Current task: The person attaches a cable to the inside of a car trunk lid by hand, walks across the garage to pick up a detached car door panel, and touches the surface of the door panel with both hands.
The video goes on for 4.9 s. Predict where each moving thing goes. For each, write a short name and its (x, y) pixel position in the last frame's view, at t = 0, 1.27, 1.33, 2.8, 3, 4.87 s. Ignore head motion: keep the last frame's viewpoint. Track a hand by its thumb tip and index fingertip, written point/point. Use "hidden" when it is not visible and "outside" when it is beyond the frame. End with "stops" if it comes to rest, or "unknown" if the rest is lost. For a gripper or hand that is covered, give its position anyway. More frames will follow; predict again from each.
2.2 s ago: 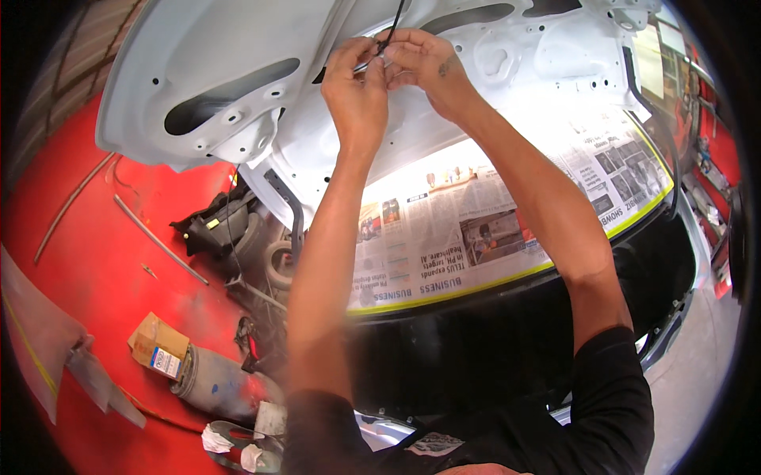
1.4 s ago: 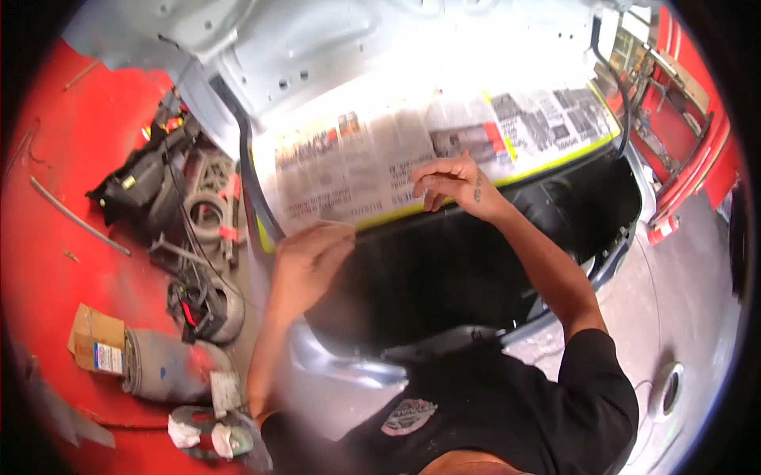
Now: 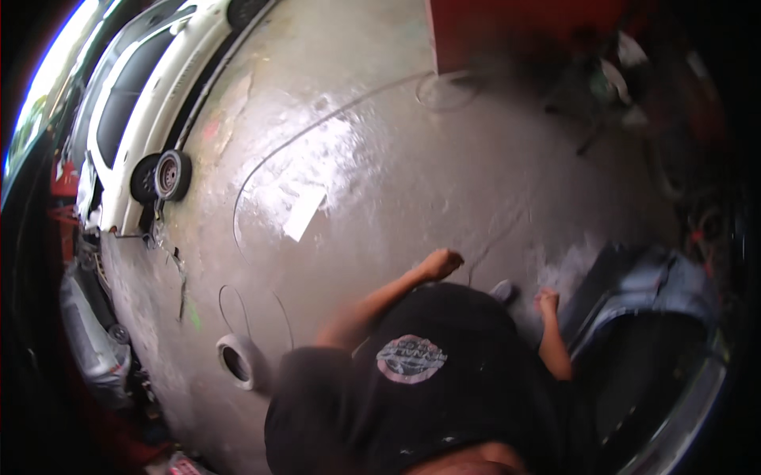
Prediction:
left hand: (458, 264)/(463, 260) (296, 77)/(299, 79) (284, 58)/(287, 60) outside outside outside
right hand: (539, 293)/(537, 287) (379, 28)/(382, 31) (375, 18)/(376, 21) outside outside outside

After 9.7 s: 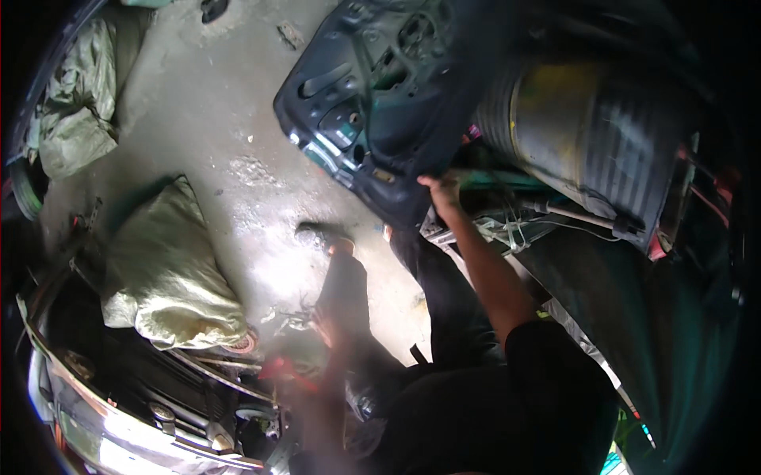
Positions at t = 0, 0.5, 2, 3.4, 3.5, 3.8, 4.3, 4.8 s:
blue-gray metal car panel: (383, 90) (332, 129) (303, 173) (160, 401) (161, 411) (160, 432) (165, 435) (162, 445)
left hand: (343, 308)/(326, 296) (341, 300)/(329, 281) (319, 387)/(321, 376) (348, 466)/(341, 454) (349, 466)/(344, 454) (333, 471)/(330, 461) outside outside
right hand: (419, 177)/(429, 169) (372, 262)/(379, 256) (387, 43)/(386, 51) (54, 347)/(47, 335) (62, 368)/(55, 356) (81, 418)/(77, 405) (86, 421)/(77, 403) (90, 437)/(80, 421)

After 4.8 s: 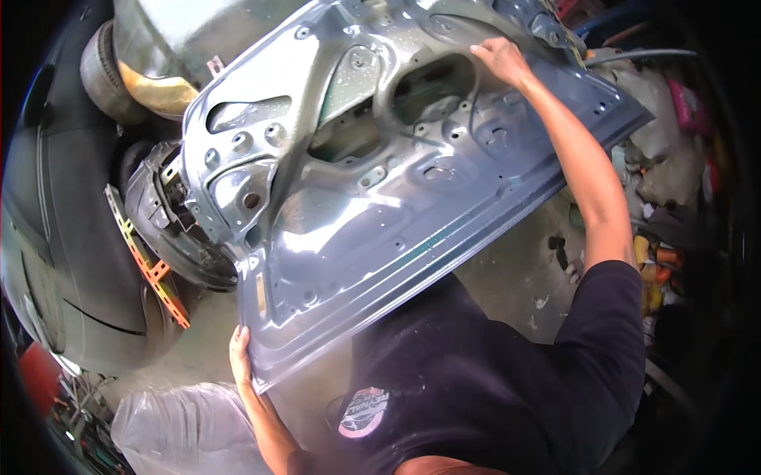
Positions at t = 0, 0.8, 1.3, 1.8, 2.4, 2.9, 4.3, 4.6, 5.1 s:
blue-gray metal car panel: (402, 154) (417, 148) (435, 146) (448, 146) (424, 164) (427, 167) (439, 154) (443, 153) (450, 149)
left hand: (244, 327)/(253, 321) (223, 330)/(232, 327) (218, 300)/(206, 316) (308, 239)/(301, 237) (339, 237)/(336, 216) (362, 212)/(375, 183) (415, 154)/(438, 133) (398, 138)/(410, 108) (390, 152)/(420, 131)
right hand: (472, 48)/(482, 53) (536, 169)/(536, 166) (546, 161)/(546, 162) (544, 163)/(543, 158) (524, 187)/(520, 160) (525, 186)/(519, 163) (525, 180)/(520, 170) (524, 180)/(521, 170) (523, 175)/(527, 171)

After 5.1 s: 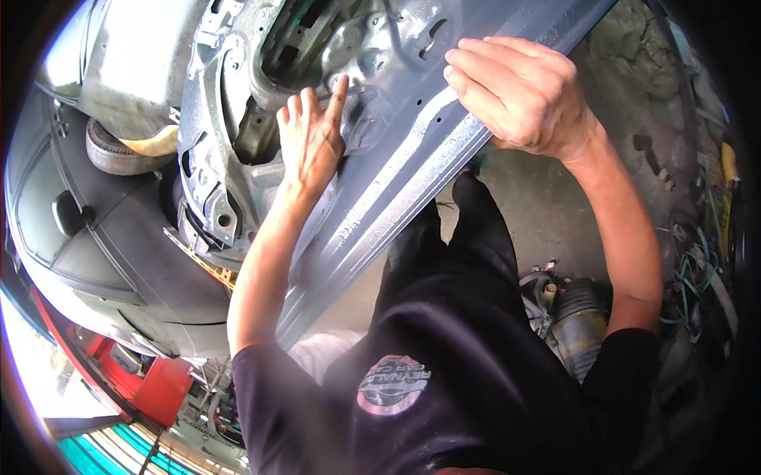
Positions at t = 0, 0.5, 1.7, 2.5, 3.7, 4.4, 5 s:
blue-gray metal car panel: (359, 95) (359, 93) (348, 98) (347, 92) (361, 74) (358, 75) (351, 75)
left hand: (322, 120)/(344, 78) (292, 60)/(268, 42) (271, 67)/(241, 58) (411, 21)/outside (230, 87)/(199, 81) (270, 30)/(227, 39) (226, 81)/(209, 79)
right hand: (471, 87)/(474, 79) (465, 84)/(471, 80) (462, 74)/(466, 72) (485, 89)/(472, 67) (487, 98)/(479, 88) (482, 91)/(472, 80) (475, 81)/(469, 73)

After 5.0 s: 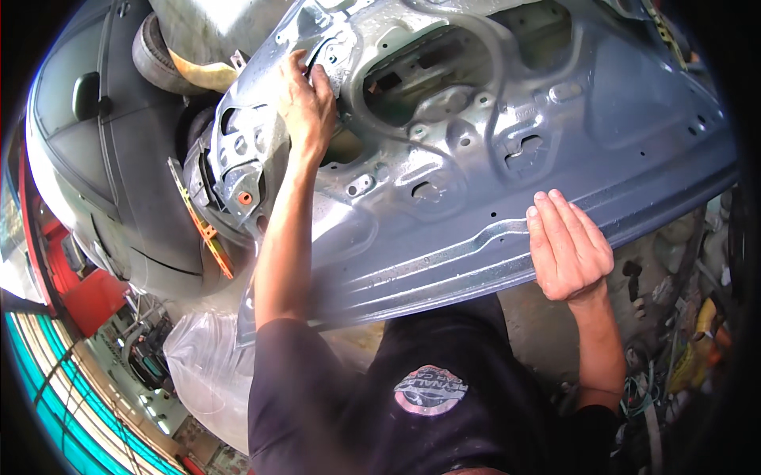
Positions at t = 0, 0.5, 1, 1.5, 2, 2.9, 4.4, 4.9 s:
blue-gray metal car panel: (446, 148) (435, 149) (449, 149) (450, 152) (450, 153) (399, 160) (395, 168) (417, 148)
left hand: (318, 68)/(302, 55) outside (532, 128)/(544, 103) (406, 188)/(414, 172) (405, 318)/(389, 268) (390, 291)/(391, 259) (398, 291)/(394, 258) (396, 292)/(395, 260)
right hand: (541, 219)/(540, 210) (541, 218)/(539, 210) (539, 217)/(540, 209) (536, 221)/(541, 219) (534, 222)/(536, 213) (541, 223)/(533, 197) (530, 225)/(533, 195) (540, 230)/(530, 203)

